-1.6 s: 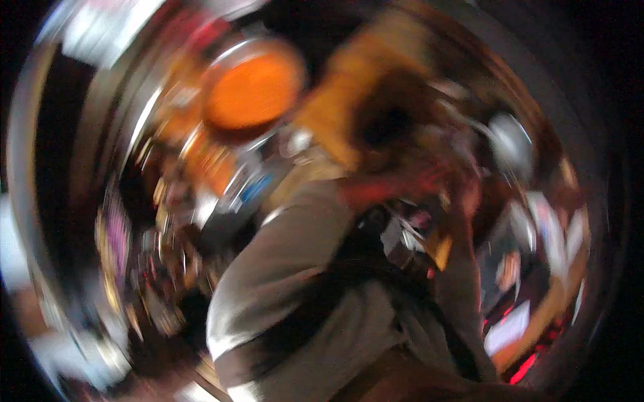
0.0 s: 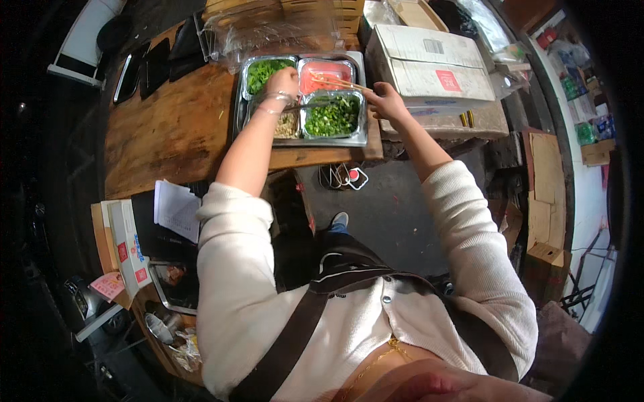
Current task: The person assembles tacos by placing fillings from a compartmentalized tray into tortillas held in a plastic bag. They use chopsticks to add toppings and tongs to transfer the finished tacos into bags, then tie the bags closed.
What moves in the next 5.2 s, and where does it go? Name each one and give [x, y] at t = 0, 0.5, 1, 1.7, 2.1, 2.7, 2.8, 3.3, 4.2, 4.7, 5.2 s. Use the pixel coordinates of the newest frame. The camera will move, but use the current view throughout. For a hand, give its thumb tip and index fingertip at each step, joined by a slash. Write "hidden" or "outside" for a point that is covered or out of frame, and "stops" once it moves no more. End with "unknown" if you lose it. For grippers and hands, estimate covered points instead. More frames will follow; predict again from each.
metal pan of pink-red topping: [327, 77] [326, 79] [324, 82] [325, 81] [322, 74] [322, 72] [323, 72] [320, 72] [305, 63] [301, 62] [269, 74]
pair of wooden chopsticks: [340, 83] [336, 82] [334, 83] [341, 72] [342, 61] [345, 82] [344, 78] [334, 73] [325, 63] [314, 58] [293, 63]
left hand: [296, 75]/[295, 73] [302, 67]/[297, 68] [298, 69]/[294, 69] [300, 70]/[294, 68] [298, 60]/[295, 59] [297, 58]/[296, 58] [297, 59]/[296, 59] [292, 58]/[291, 57] [274, 58]/[273, 59] [271, 61]/[270, 61] [249, 72]/[249, 79]
right hand: [365, 90]/[373, 86] [356, 90]/[362, 87] [361, 93]/[368, 95] [362, 71]/[364, 69] [367, 58]/[367, 55] [360, 102]/[367, 99] [357, 103]/[365, 106] [357, 101]/[364, 107] [355, 66]/[358, 65] [349, 54]/[351, 53] [303, 64]/[296, 69]

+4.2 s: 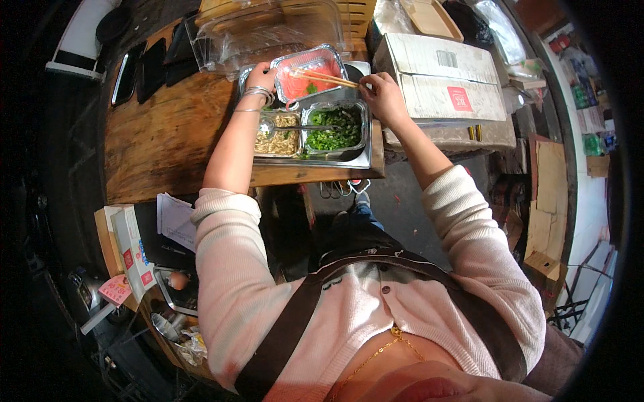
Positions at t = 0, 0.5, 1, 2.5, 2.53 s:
metal pan of pink-red topping: [309, 74] [305, 75] [270, 93] [257, 289] [258, 291]
pair of wooden chopsticks: [330, 79] [319, 74] [296, 81] [255, 255] [259, 252]
left hand: [276, 68]/[275, 68] [272, 73]/[272, 73] [249, 91]/[249, 97] [254, 304]/[248, 277] [258, 303]/[252, 276]
right hand: [362, 85]/[366, 83] [357, 73]/[359, 69] [306, 84]/[299, 87] [280, 264]/[270, 261] [285, 263]/[273, 258]

